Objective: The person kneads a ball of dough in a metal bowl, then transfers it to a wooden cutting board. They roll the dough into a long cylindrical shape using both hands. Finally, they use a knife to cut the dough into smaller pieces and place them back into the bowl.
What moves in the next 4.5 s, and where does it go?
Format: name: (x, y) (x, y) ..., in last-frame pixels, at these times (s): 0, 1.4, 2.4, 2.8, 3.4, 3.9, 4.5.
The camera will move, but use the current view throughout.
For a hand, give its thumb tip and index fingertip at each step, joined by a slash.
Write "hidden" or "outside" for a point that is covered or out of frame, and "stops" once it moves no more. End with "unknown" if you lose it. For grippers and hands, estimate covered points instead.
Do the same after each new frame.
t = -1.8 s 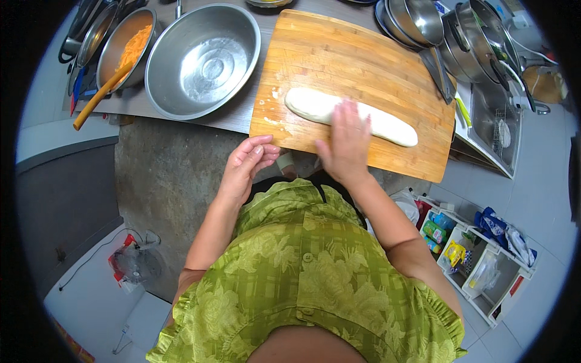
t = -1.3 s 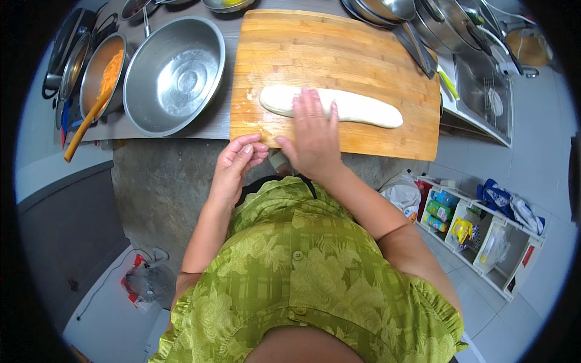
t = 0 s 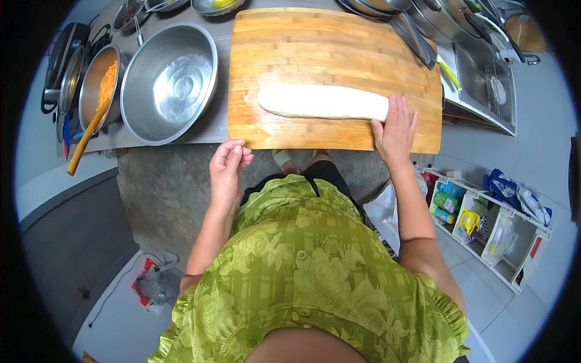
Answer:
white dough log: (327, 102) (330, 125) (326, 123) (325, 85) (326, 113) (326, 86) (326, 92)
left hand: (237, 146)/(242, 141) (315, 152)/(323, 119) (309, 154)/(312, 122) (309, 66)/(287, 38) (304, 141)/(310, 108) (312, 73)/(293, 45) (313, 99)/(313, 67)
right hand: (361, 120)/(385, 95) (324, 151)/(335, 117) (330, 168)/(338, 131) (336, 84)/(354, 54) (345, 155)/(354, 118) (339, 81)/(355, 54) (338, 111)/(343, 76)

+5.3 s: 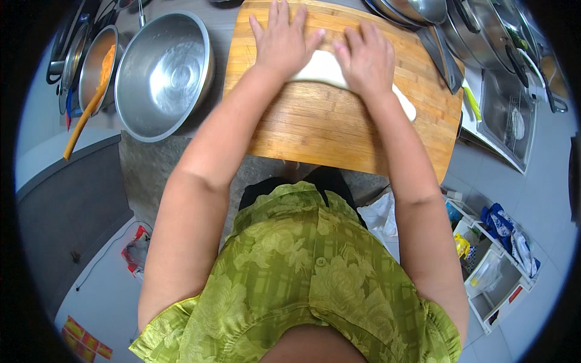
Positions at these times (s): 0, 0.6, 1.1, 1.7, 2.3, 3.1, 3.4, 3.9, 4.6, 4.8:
white dough log: (329, 69) (337, 48) (337, 59) (330, 106) (331, 70) (323, 99) (324, 99) (323, 101) (332, 56) (329, 77)
left hand: (319, 36)/(303, 8) (323, 46)/(311, 12) (302, 98)/(305, 54) (320, 114)/(328, 79) (317, 44)/(299, 16) (258, 104)/(250, 75) (247, 111)/(243, 85) (310, 124)/(303, 84) (316, 26)/outside (314, 76)/(318, 43)
right hand: (331, 45)/(349, 28) (355, 50)/(370, 27) (357, 113)/(374, 76) (331, 131)/(335, 95) (353, 63)/(375, 41) (277, 126)/(288, 82) (263, 127)/(269, 85) (318, 134)/(316, 101) (334, 39)/(354, 24) (332, 87)/(347, 50)

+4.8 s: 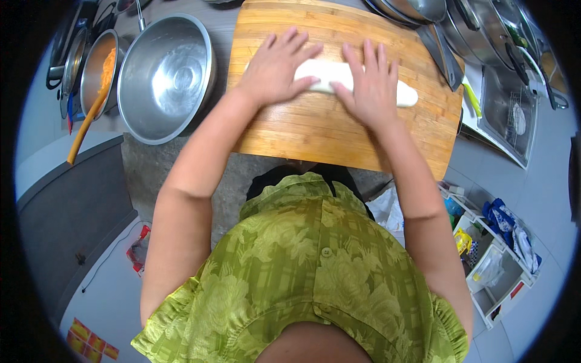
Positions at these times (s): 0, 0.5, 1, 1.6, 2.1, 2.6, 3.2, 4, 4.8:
white dough log: (330, 76) (328, 106) (325, 137) (332, 99) (327, 133) (333, 90) (329, 132) (326, 95) (325, 122)
left hand: (315, 75)/(318, 42) (331, 85)/(331, 55) (310, 153)/(310, 119) (311, 87)/(313, 56) (299, 145)/(296, 111) (305, 61)/(300, 30) (312, 138)/(313, 102) (313, 62)/(296, 32) (306, 125)/(297, 91)
right hand: (334, 86)/(347, 49) (338, 80)/(346, 50) (334, 159)/(348, 126) (359, 96)/(366, 65) (352, 157)/(374, 125) (380, 82)/(384, 54) (339, 153)/(355, 120) (329, 74)/(347, 45) (330, 137)/(339, 99)

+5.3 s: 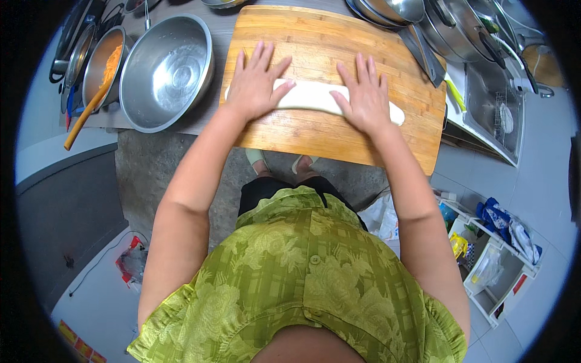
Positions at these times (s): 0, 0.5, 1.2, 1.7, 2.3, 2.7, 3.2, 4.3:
white dough log: (315, 95) (310, 128) (306, 140) (319, 86) (317, 111) (310, 96) (326, 94) (316, 95)
cleaver with yellow-green handle: (432, 68) (432, 68) (432, 68) (432, 68) (432, 68) (432, 68) (432, 67) (408, 121)
left hand: (292, 85)/(286, 57) (268, 143)/(277, 101) (259, 147)/(266, 131) (262, 101)/(269, 71) (291, 134)/(288, 97) (290, 93)/(277, 63) (273, 115)/(272, 79) (266, 118)/(257, 73)
right hand: (331, 96)/(344, 64) (343, 154)/(355, 110) (353, 169)/(352, 142) (373, 115)/(374, 89) (307, 132)/(314, 98) (308, 90)/(324, 61) (441, 82)/(449, 69) (395, 164)/(406, 159)

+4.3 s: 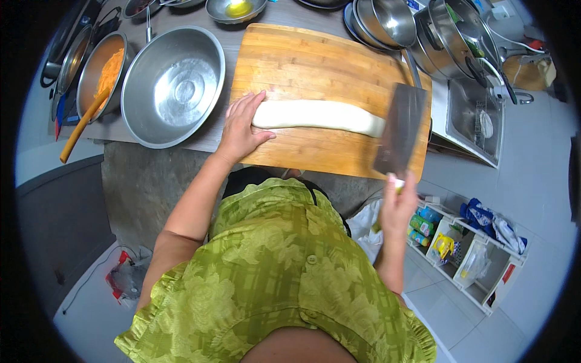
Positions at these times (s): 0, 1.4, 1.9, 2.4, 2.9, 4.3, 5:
white dough log: (318, 114) (325, 112) (355, 118) (355, 118) (346, 115) (350, 144) (306, 116)
short white dough piece: hidden hidden (295, 110) (279, 127) (279, 114) (169, 91) (169, 91)
cleaver with yellow-green handle: (400, 138) (324, 110) (431, 137) (422, 99) (425, 108) stops
left hand: (269, 135)/(262, 92) (270, 130)/(262, 91) (293, 134)/(291, 79) (290, 144)/(298, 124) (295, 126)/(284, 101) (336, 167)/(349, 125) (293, 136)/(301, 85)
right hand: (390, 176)/(399, 170) (325, 156)/(331, 152) (414, 167)/(425, 154) (416, 126)/(424, 113) (350, 119)/(357, 96) (352, 166)/(357, 126) (321, 119)/(324, 92)

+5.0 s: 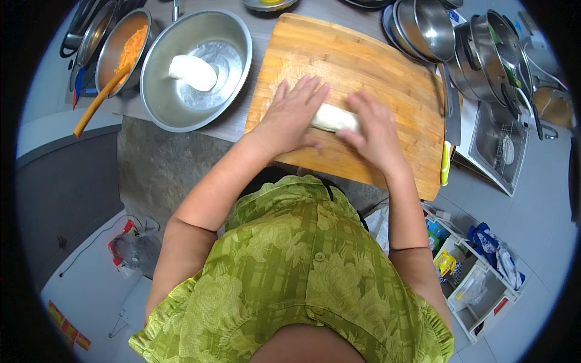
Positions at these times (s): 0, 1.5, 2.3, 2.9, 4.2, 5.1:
white dough log: (333, 118) (340, 140) (354, 113) (343, 143) (350, 131) (352, 142)
left hand: (316, 136)/(332, 85) (318, 166)/(334, 135) (342, 134)/(357, 83) (319, 147)/(335, 120) (347, 144)/(350, 109) (326, 161)/(347, 138)
right hand: (348, 123)/(355, 96) (332, 168)/(348, 137) (364, 110)/(367, 80) (316, 151)/(339, 119) (339, 142)/(357, 116) (340, 176)/(354, 145)

